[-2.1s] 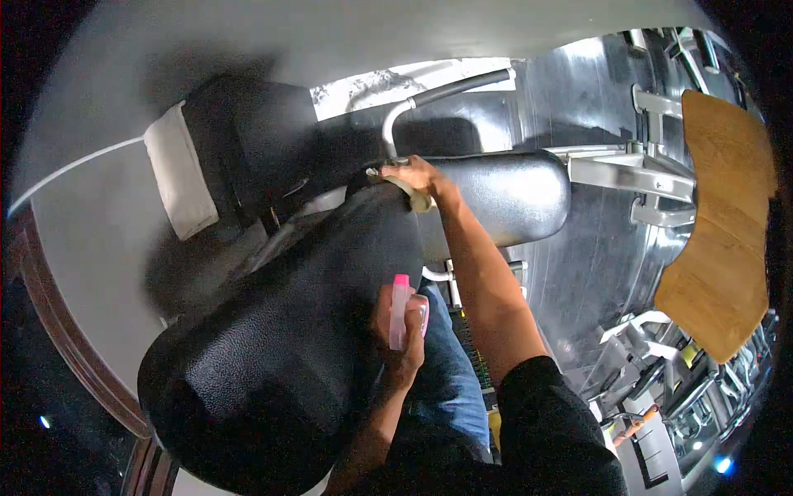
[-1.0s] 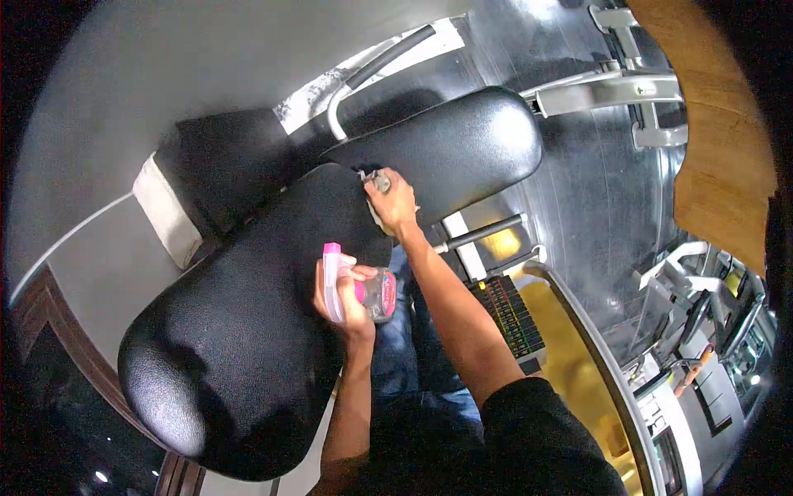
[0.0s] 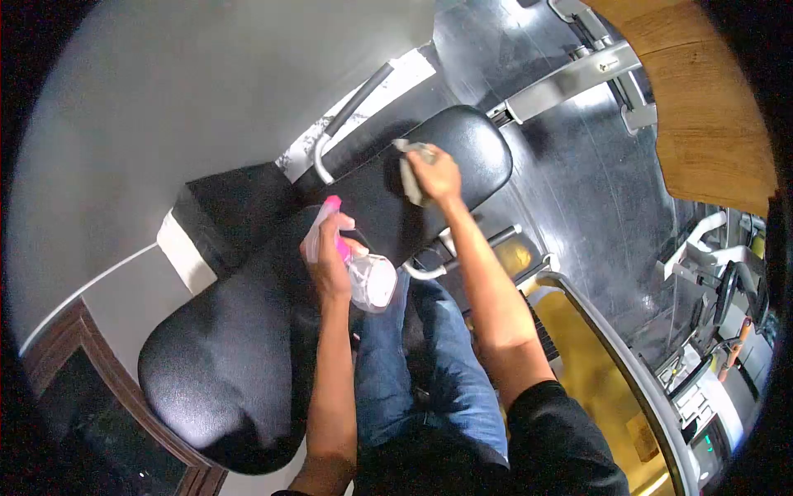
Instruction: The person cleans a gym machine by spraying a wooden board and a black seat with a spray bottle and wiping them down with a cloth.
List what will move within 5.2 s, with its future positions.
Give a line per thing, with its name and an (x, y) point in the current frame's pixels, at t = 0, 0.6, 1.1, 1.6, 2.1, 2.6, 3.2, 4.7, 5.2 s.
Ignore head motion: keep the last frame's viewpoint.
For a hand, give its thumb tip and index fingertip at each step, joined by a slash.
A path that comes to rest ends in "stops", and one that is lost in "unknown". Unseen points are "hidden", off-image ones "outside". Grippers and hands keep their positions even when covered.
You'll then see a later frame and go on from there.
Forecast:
clear spray bottle with pink nozzle: (357, 260) (434, 170) (419, 189) (418, 190) stops
beige cleaning cloth: (411, 170) (460, 181) (463, 185) (468, 182) (470, 114) (465, 116) (474, 110) (482, 119) (507, 151)
left hand: (327, 213)/(339, 201) (452, 111)/(451, 129) (413, 131)/(426, 148) (409, 135)/(426, 153) (409, 138)/(425, 156) (414, 137)/(427, 157) (424, 144)/(429, 160) (419, 139)/(425, 161) (419, 139)/(424, 161)
right hand: (405, 148)/(420, 145) (458, 157)/(469, 172) (461, 160)/(474, 178) (473, 161)/(467, 172) (462, 118)/(473, 107) (465, 121)/(471, 108) (466, 104)/(478, 103) (478, 123)/(480, 114) (503, 138)/(507, 131)

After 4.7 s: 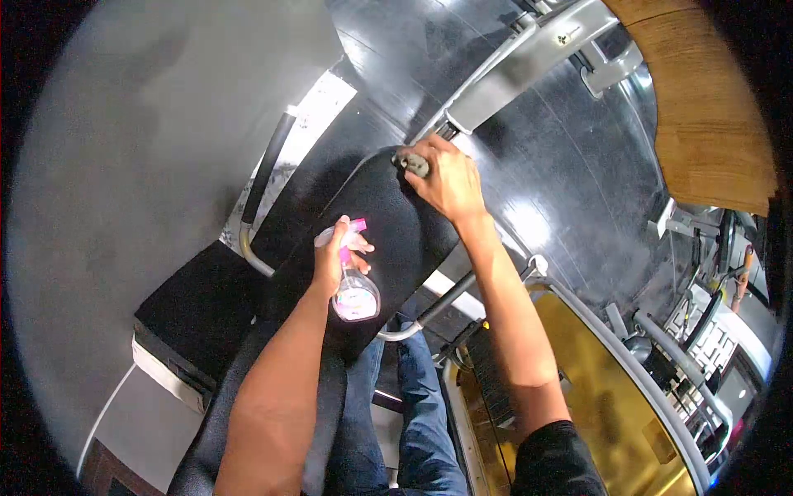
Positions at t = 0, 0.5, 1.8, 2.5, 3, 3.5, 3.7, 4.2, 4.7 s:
clear spray bottle with pink nozzle: (352, 278) (352, 278) (353, 277) (354, 277) (352, 279) (354, 281) (345, 287) (339, 290) (338, 289)
beige cleaning cloth: (414, 164) (457, 195) (469, 235) (443, 266) (446, 242) (443, 224) (402, 259) (398, 236) (380, 221)
left hand: (341, 212)/(359, 230) (341, 213)/(358, 232) (342, 211)/(357, 233) (342, 211)/(357, 232) (344, 213)/(359, 229) (337, 212)/(356, 218) (313, 221)/(334, 225) (305, 226)/(331, 228) (306, 226)/(334, 235)
right hand: (410, 173)/(409, 157) (448, 180)/(452, 166) (463, 227)/(471, 215) (440, 260)/(449, 259) (436, 240)/(445, 225) (438, 230)/(445, 206) (406, 267)/(399, 248) (406, 248)/(398, 227) (390, 232)/(380, 211)

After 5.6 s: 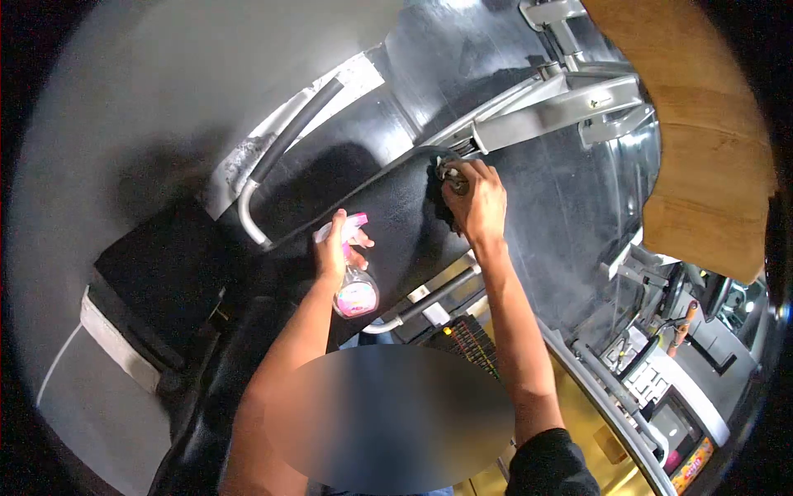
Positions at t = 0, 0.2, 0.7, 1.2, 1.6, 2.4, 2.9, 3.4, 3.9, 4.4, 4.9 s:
clear spray bottle with pink nozzle: (352, 275) (351, 276) (353, 275) (351, 276) (351, 278) (370, 298) (369, 299) (372, 298) stops
beige cleaning cloth: (454, 180) (400, 194) (387, 174) (393, 169) (392, 190) (377, 183) (347, 237) (341, 242) (385, 223) (414, 228) (388, 263)
left hand: (341, 202)/(361, 225) (340, 204)/(361, 221) (343, 207)/(366, 219) (344, 206)/(365, 219) (343, 210)/(365, 221) (313, 266)/(338, 256) (309, 266)/(335, 253) (320, 260)/(344, 250) (316, 257)/(341, 244) (311, 263)/(337, 244) (315, 275)/(337, 256)
right hand: (449, 186)/(452, 166) (400, 200)/(399, 182) (381, 182)/(390, 165) (382, 169)/(397, 150) (354, 189)/(367, 165) (375, 197)/(365, 175) (355, 241)/(338, 232) (352, 247)/(336, 237) (385, 227)/(372, 215) (421, 230)/(404, 224) (388, 264)/(375, 261)

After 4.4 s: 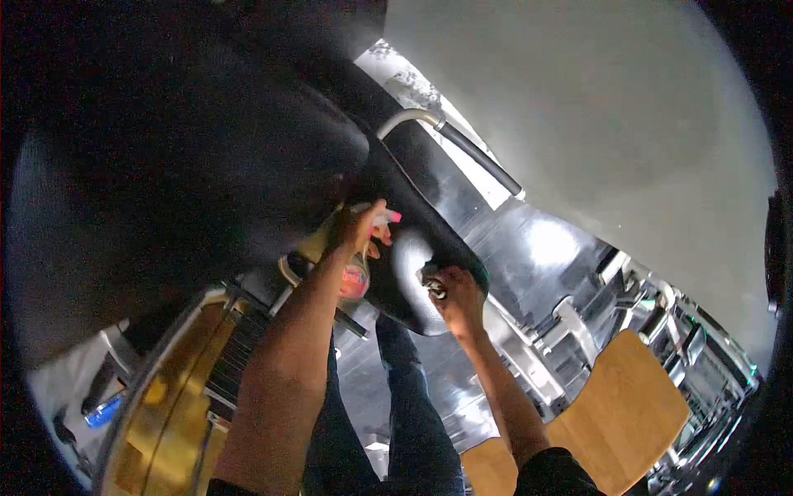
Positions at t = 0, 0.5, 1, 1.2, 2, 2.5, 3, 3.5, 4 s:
clear spray bottle with pink nozzle: (356, 260) (354, 265) (309, 349) (306, 359) (287, 366) (285, 369) (289, 362) (321, 325) (338, 282)
beige cleaning cloth: (434, 283) (399, 269) (389, 259) (363, 299) (364, 295) (368, 283) (346, 275) (344, 252) (384, 227)
left hand: (381, 195)/(394, 214) (378, 203)/(390, 218) (301, 306)/(317, 306) (300, 321)/(311, 319) (274, 332)/(293, 330) (269, 333)/(289, 332) (270, 326)/(290, 320) (291, 282)/(312, 277) (325, 225)/(346, 226)
right hand: (433, 288)/(435, 274) (397, 269)/(399, 257) (385, 265)/(394, 253) (365, 303)/(365, 291) (367, 302)/(359, 292) (364, 294)/(359, 285) (351, 279)/(344, 265) (346, 260)/(338, 246) (384, 232)/(379, 216)

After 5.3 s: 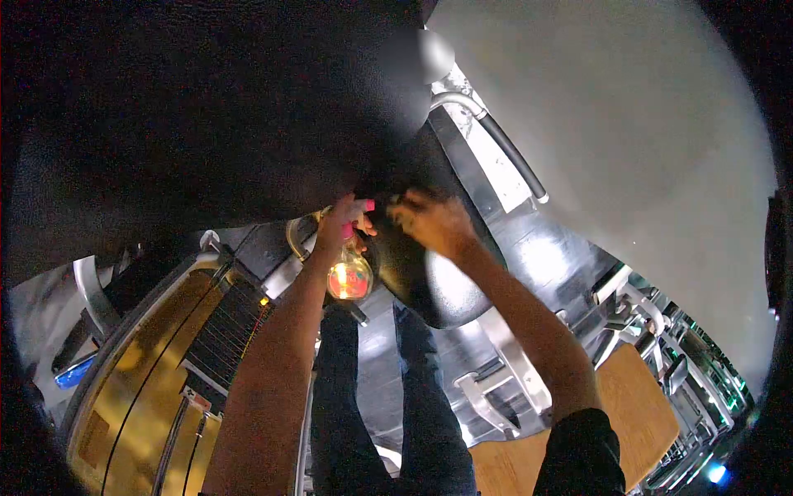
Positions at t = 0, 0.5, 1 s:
beige cleaning cloth: (399, 208) (424, 193) (409, 100)
left hand: (356, 199)/(365, 202) (341, 192)/(361, 201) (340, 197)/(351, 205)
right hand: (404, 217)/(397, 204) (427, 201)/(428, 179) (409, 101)/(410, 84)

